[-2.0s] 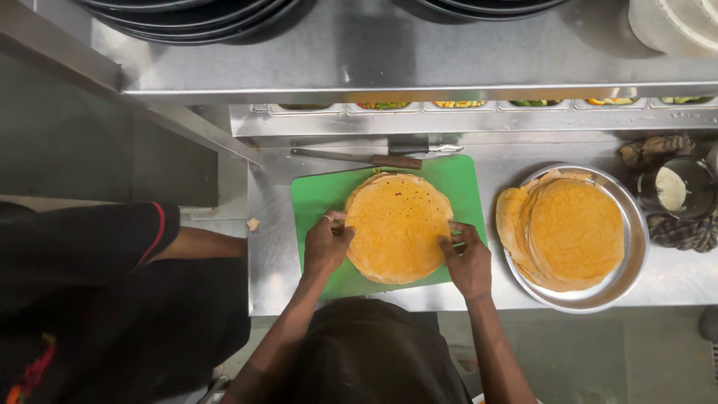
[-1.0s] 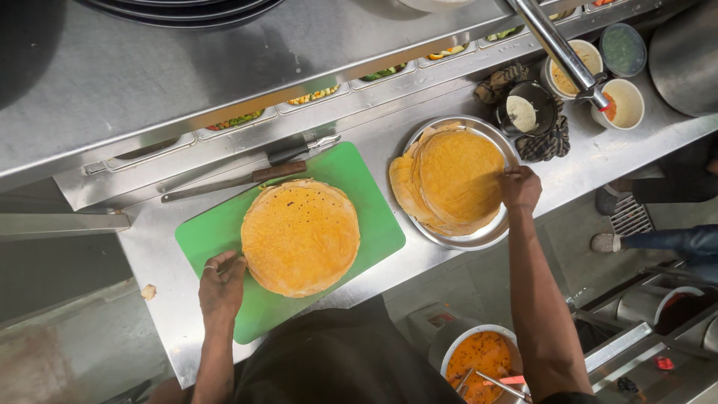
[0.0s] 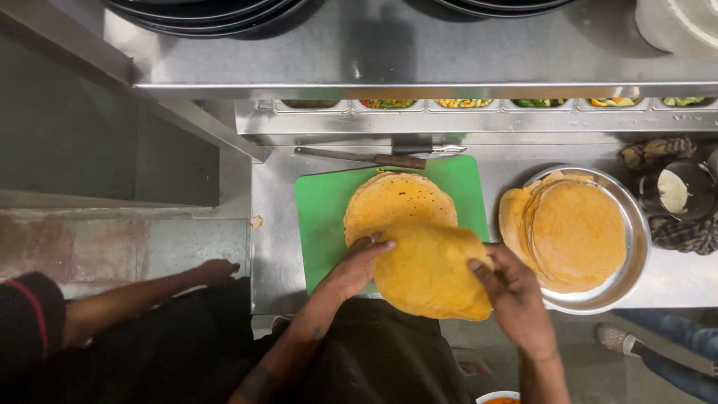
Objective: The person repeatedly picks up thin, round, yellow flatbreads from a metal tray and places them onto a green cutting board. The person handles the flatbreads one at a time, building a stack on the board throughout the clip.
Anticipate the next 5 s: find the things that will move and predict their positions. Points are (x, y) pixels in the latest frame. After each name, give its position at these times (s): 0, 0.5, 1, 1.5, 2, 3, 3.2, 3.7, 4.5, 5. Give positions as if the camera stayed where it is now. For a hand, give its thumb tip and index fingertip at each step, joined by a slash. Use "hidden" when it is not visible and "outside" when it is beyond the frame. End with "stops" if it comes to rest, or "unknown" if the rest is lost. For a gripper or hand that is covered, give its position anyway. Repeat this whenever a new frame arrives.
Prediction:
round yellow flatbread: (433, 270) (399, 228) (394, 219) (396, 215) (396, 215) (396, 215) (396, 215) hidden hidden hidden
round yellow flatbread: (578, 232) (578, 232) (578, 232) (578, 232) (574, 217) (479, 259) (423, 279) (401, 225) (405, 213) (405, 213)
left hand: (392, 245)/(395, 231) (363, 218)/(354, 207) (348, 228)/(341, 223) (346, 222)/(330, 211) (342, 222)/(323, 212) (420, 235)/(426, 229) (384, 260)/(389, 248) (363, 224)/(353, 211) (353, 232)/(344, 227) (346, 224)/(333, 217)
right hand: (474, 264)/(468, 251) (445, 225)/(446, 208) (446, 229)/(454, 213) (609, 229)/(626, 233) (603, 225)/(606, 231) (506, 249)/(526, 219) (460, 259)/(474, 226) (443, 217)/(456, 203) (462, 229)/(474, 216) (607, 239)/(611, 248)

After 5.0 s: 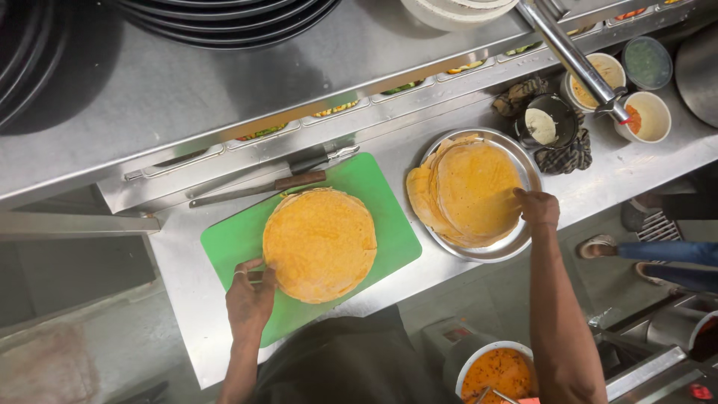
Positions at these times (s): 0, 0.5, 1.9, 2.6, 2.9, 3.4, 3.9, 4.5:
round yellow flatbread: (479, 189) (478, 189) (331, 276) (321, 255) (326, 253) stops
left hand: (271, 267)/(258, 263) (271, 269)/(259, 266) (295, 277)/(307, 261) (286, 266)/(281, 256) (277, 264)/(276, 260) (270, 261)/(261, 256) (274, 263)/(265, 260) (277, 263)/(265, 256)
right hand: (517, 190)/(524, 196) (512, 189)/(519, 193) (378, 235)/(380, 230) (361, 232)/(368, 217) (367, 232)/(371, 220) (461, 210)/(463, 205) (507, 198)/(524, 192) (521, 192)/(533, 186)

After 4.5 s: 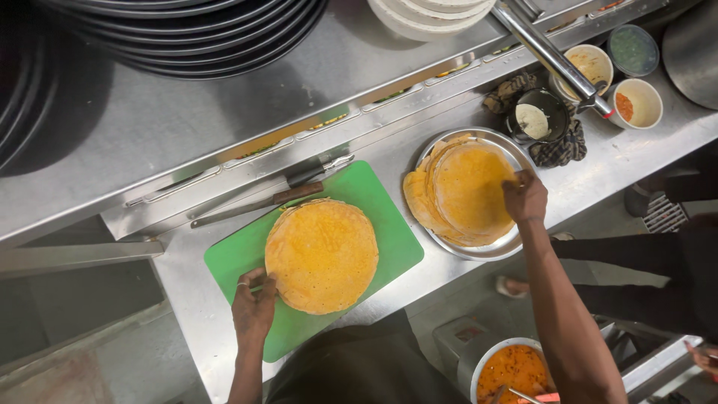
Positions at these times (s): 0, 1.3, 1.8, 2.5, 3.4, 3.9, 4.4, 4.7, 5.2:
round yellow flatbread: (475, 187) (315, 262) (309, 253) (309, 253) (309, 253) (309, 253) hidden hidden hidden
round yellow flatbread: hidden (443, 199) (443, 199) (465, 183) (354, 265) (292, 323) (302, 270) (304, 267) (299, 260)
left hand: (271, 276)/(259, 271) (288, 264)/(273, 253) (270, 270)/(258, 265) (263, 277)/(255, 273) (339, 269)/(337, 249) (293, 306)/(283, 277) (291, 281)/(282, 268) (284, 280)/(277, 275) (275, 281)/(265, 275)
right hand: (504, 180)/(515, 174) (354, 248)/(359, 229) (375, 243)/(376, 227) (496, 186)/(510, 181) (413, 243)/(411, 231) (362, 272)/(356, 265) (365, 254)/(367, 243) (363, 256)/(366, 242) (494, 183)/(507, 177)

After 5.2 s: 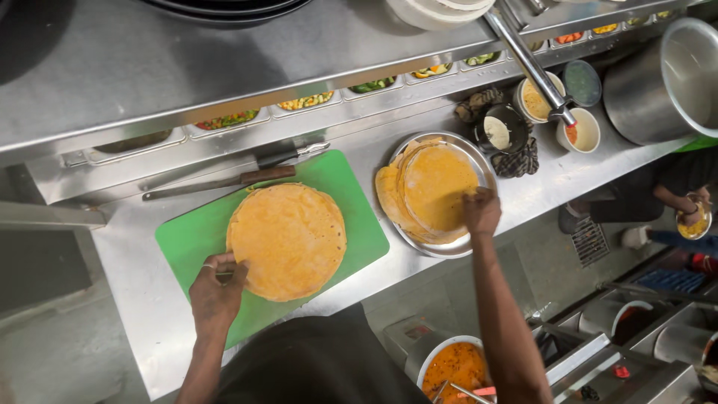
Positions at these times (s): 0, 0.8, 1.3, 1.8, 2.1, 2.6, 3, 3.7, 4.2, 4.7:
round yellow flatbread: (440, 187) (452, 190) (407, 223) (322, 285) (301, 245) (293, 240) (286, 233) stops
left hand: (246, 263)/(234, 257) (249, 264)/(238, 258) (288, 250)/(261, 224) (287, 283)/(281, 263) (259, 255)/(257, 244) (252, 273)/(246, 266) (239, 269)/(233, 262) (239, 265)/(233, 261) (240, 265)/(232, 263) (234, 260)/(226, 252)
right hand: (462, 194)/(474, 191) (480, 194)/(485, 193) (444, 199)/(443, 193) (367, 251)/(361, 241) (344, 220)/(346, 201) (347, 225)/(351, 205) (455, 191)/(471, 187) (483, 190)/(493, 188) (472, 181)/(478, 182) (476, 174)/(482, 168)

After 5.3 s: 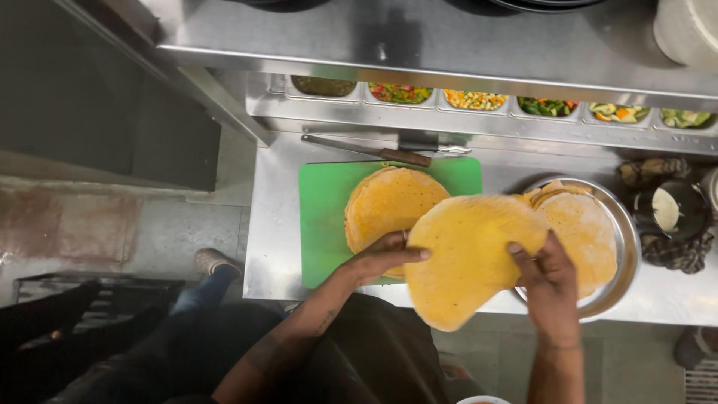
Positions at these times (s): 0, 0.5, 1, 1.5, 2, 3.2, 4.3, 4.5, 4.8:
round yellow flatbread: (473, 256) (433, 248) (411, 223) (396, 215) (396, 215) (396, 215) hidden hidden hidden
pale floury yellow flatbread: (580, 239) (580, 239) (580, 239) (580, 239) (570, 244) (474, 243) (413, 217) (427, 213) (427, 213)
left hand: (423, 254)/(429, 234) (389, 242)/(391, 232) (364, 222)/(361, 218) (350, 225)/(347, 217) (347, 224)/(343, 220) (416, 221)/(422, 203) (357, 219)/(352, 215) (359, 218)/(353, 214) (359, 217)/(348, 210)
right hand: (516, 245)/(515, 224) (471, 226)/(469, 216) (449, 223)/(452, 213) (553, 237)/(559, 237) (613, 263)/(612, 271) (525, 246)/(520, 237) (458, 237)/(458, 232) (481, 247)/(480, 235) (599, 256)/(608, 261)

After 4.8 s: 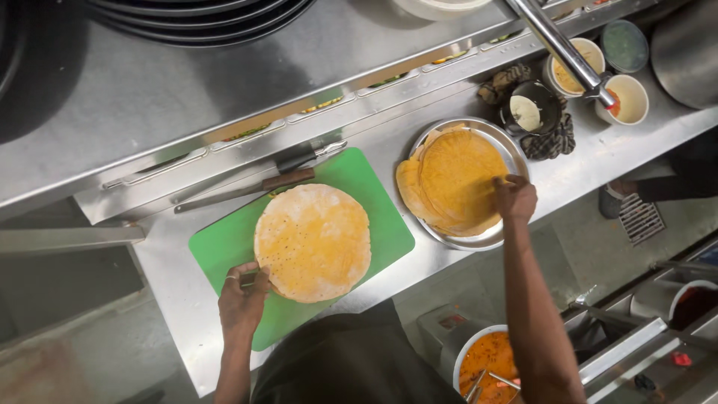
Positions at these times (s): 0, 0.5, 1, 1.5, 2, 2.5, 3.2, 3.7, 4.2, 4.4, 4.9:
round yellow flatbread: (463, 177) (461, 178) (468, 172) (459, 202) (389, 290) (326, 254) (323, 244) (333, 239) stops
round yellow flatbread: hidden hidden hidden (477, 182) (477, 182) (477, 182) (477, 182) (477, 182) (491, 177) (492, 179) (411, 326)
left hand: (266, 270)/(256, 266) (265, 270)/(255, 269) (262, 269)/(246, 260) (308, 243)/(315, 224) (324, 273)/(321, 249) (286, 263)/(279, 247) (275, 260)/(267, 251) (268, 266)/(262, 257) (270, 272)/(265, 262) (271, 272)/(266, 261) (297, 273)/(293, 250)
right hand: (493, 178)/(503, 178) (491, 181)/(504, 181) (500, 160)/(508, 155) (463, 187)/(472, 164) (424, 254)/(426, 234) (374, 237)/(375, 222) (374, 244)/(378, 228) (512, 191)/(529, 191) (514, 189)/(529, 191) (518, 177)/(528, 182) (492, 204)/(495, 188)

